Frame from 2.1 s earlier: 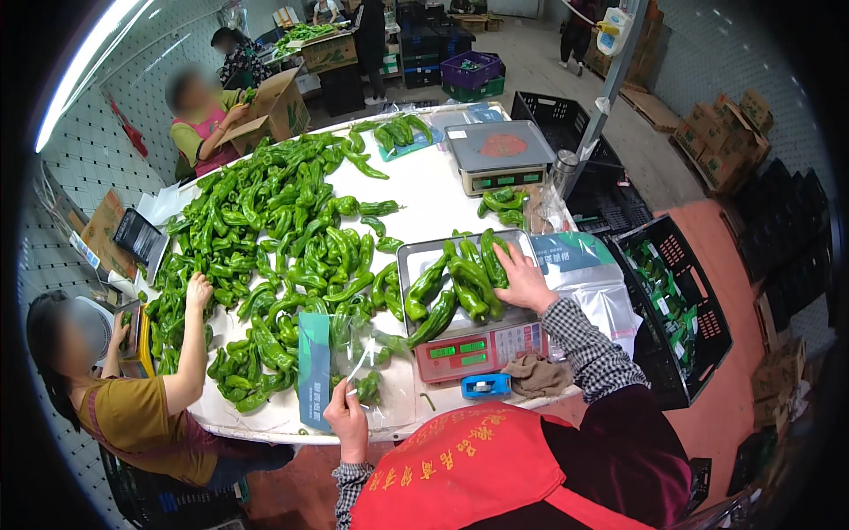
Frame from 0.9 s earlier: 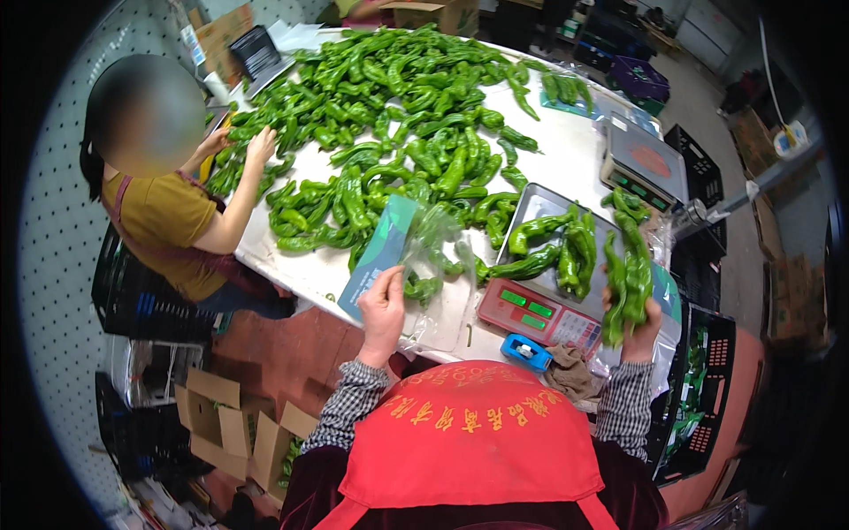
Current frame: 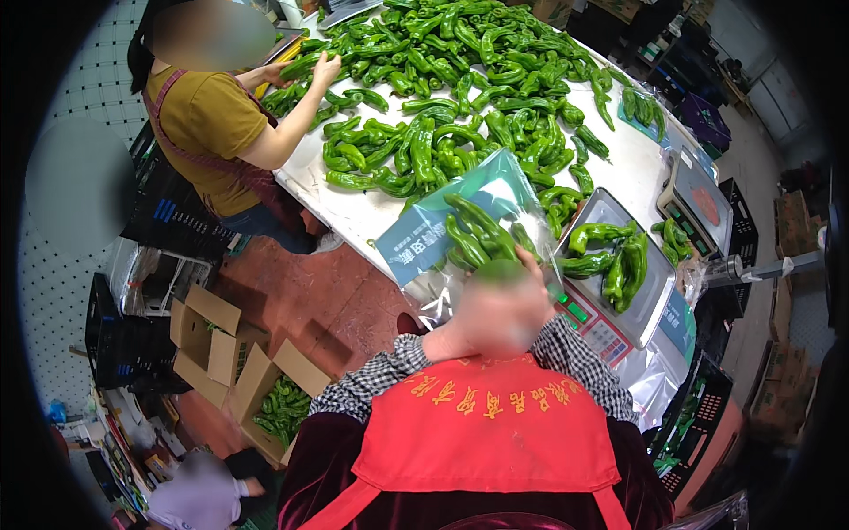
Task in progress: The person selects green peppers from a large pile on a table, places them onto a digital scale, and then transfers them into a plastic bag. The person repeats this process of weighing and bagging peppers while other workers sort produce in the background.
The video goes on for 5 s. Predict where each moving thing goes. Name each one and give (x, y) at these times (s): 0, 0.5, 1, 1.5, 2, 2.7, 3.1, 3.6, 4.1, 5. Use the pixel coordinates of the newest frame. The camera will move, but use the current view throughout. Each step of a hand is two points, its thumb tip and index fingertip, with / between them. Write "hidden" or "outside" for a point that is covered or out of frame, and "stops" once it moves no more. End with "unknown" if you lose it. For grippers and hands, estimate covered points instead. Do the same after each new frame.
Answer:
clear plastic bag with teal label: (464, 228) (438, 250) (441, 251) (450, 252) (441, 245) (429, 242) (418, 245) (409, 240) (412, 241) (417, 243)
bunch of green peppers: (480, 235) hidden hidden hidden (435, 232) (428, 228) (423, 227) (416, 224) (417, 227) (419, 232)
bunch of green peppers: (624, 274) (624, 274) (633, 261) (645, 287) (546, 310) (435, 263) (428, 269) (433, 271) (428, 275) (421, 280)
left hand: (528, 300)/(544, 283) (472, 260)/(472, 232) (471, 268)/(470, 235) (481, 257)/(482, 236) (478, 243)/(482, 236) (482, 247)/(484, 238) (470, 236)/(479, 231) (483, 243)/(480, 236) (493, 256)/(493, 248) (476, 247)/(476, 243)
right hand: (515, 259)/(497, 250) (504, 271)/(501, 254) (617, 281)/(652, 256) (658, 306)/(660, 288) (585, 324)/(568, 288) (475, 280)/(479, 247) (468, 292)/(485, 246) (471, 297)/(476, 257) (463, 271)/(460, 258) (485, 284)/(483, 258)

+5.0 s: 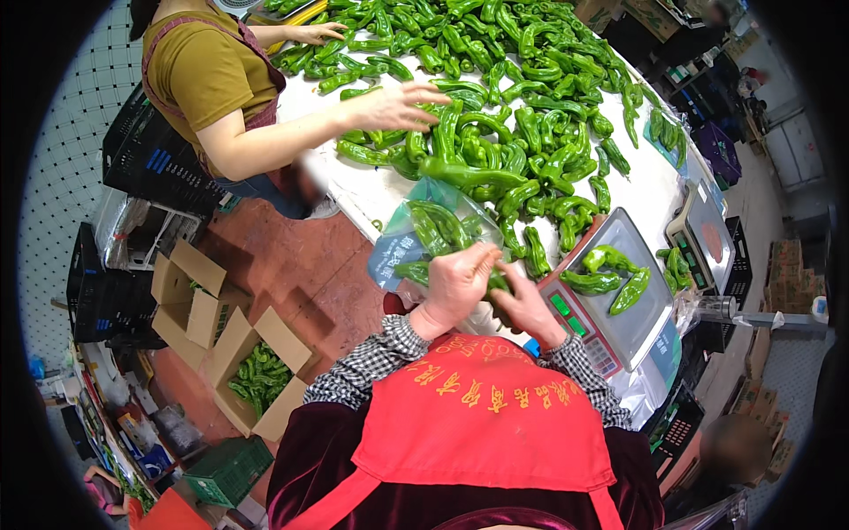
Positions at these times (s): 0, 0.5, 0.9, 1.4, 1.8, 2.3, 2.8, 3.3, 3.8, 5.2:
clear plastic bag with teal label: (435, 238) (435, 241) (437, 241) (431, 249) (464, 260) (523, 260) (586, 276) (593, 281) (568, 282) (645, 289)
bunch of green peppers: (427, 273) (424, 271) (428, 269) (412, 271) (477, 261) (517, 267) (580, 283) (588, 283) hidden hidden
single green pepper: (630, 291) (630, 291) (630, 291) (630, 291) (630, 291) (630, 291) (634, 289) (636, 321) (542, 251) hidden
pair of green peppers: (598, 270) (598, 270) (598, 270) (598, 270) (598, 270) (598, 270) (598, 270) (598, 270) (598, 270) (623, 383)
left hand: (497, 253)/(497, 248) (501, 255)/(502, 250) (508, 254)/(507, 255) (517, 263)/(515, 262) (461, 220)/(465, 226) (486, 174)/(494, 190) (578, 168)/(580, 186) (598, 195)/(596, 208) (570, 228)/(567, 239) (662, 293)/(657, 289)
right hand: (493, 287)/(495, 259) (473, 234)/(477, 204) (491, 297)/(495, 273) (465, 299)/(463, 285) (462, 293)/(459, 279) (596, 322)/(592, 314) (613, 303)/(633, 288) (633, 358)/(645, 324) (535, 276)/(538, 249) (629, 406)/(615, 368)

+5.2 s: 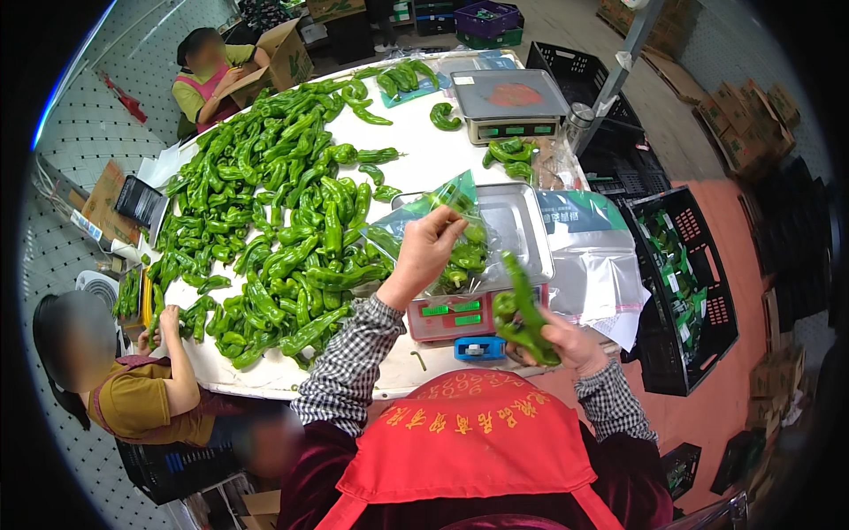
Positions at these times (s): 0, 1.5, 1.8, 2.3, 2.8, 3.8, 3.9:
clear plastic bag with teal label: (444, 241) (440, 244) (445, 246) (449, 263) (436, 265) (467, 256) (466, 255)
left hand: (462, 223)/(457, 225) (435, 297)/(424, 275) (393, 307)/(389, 279) (401, 343)/(383, 315) (355, 267)/(367, 248) (408, 326)/(396, 296) (407, 326)/(395, 296)
right hand: (546, 326)/(513, 307) (528, 250)/(534, 231) (531, 263)/(525, 241) (514, 319)/(525, 282) (534, 225)/(516, 199) (541, 315)/(549, 290) (541, 315)/(551, 291)

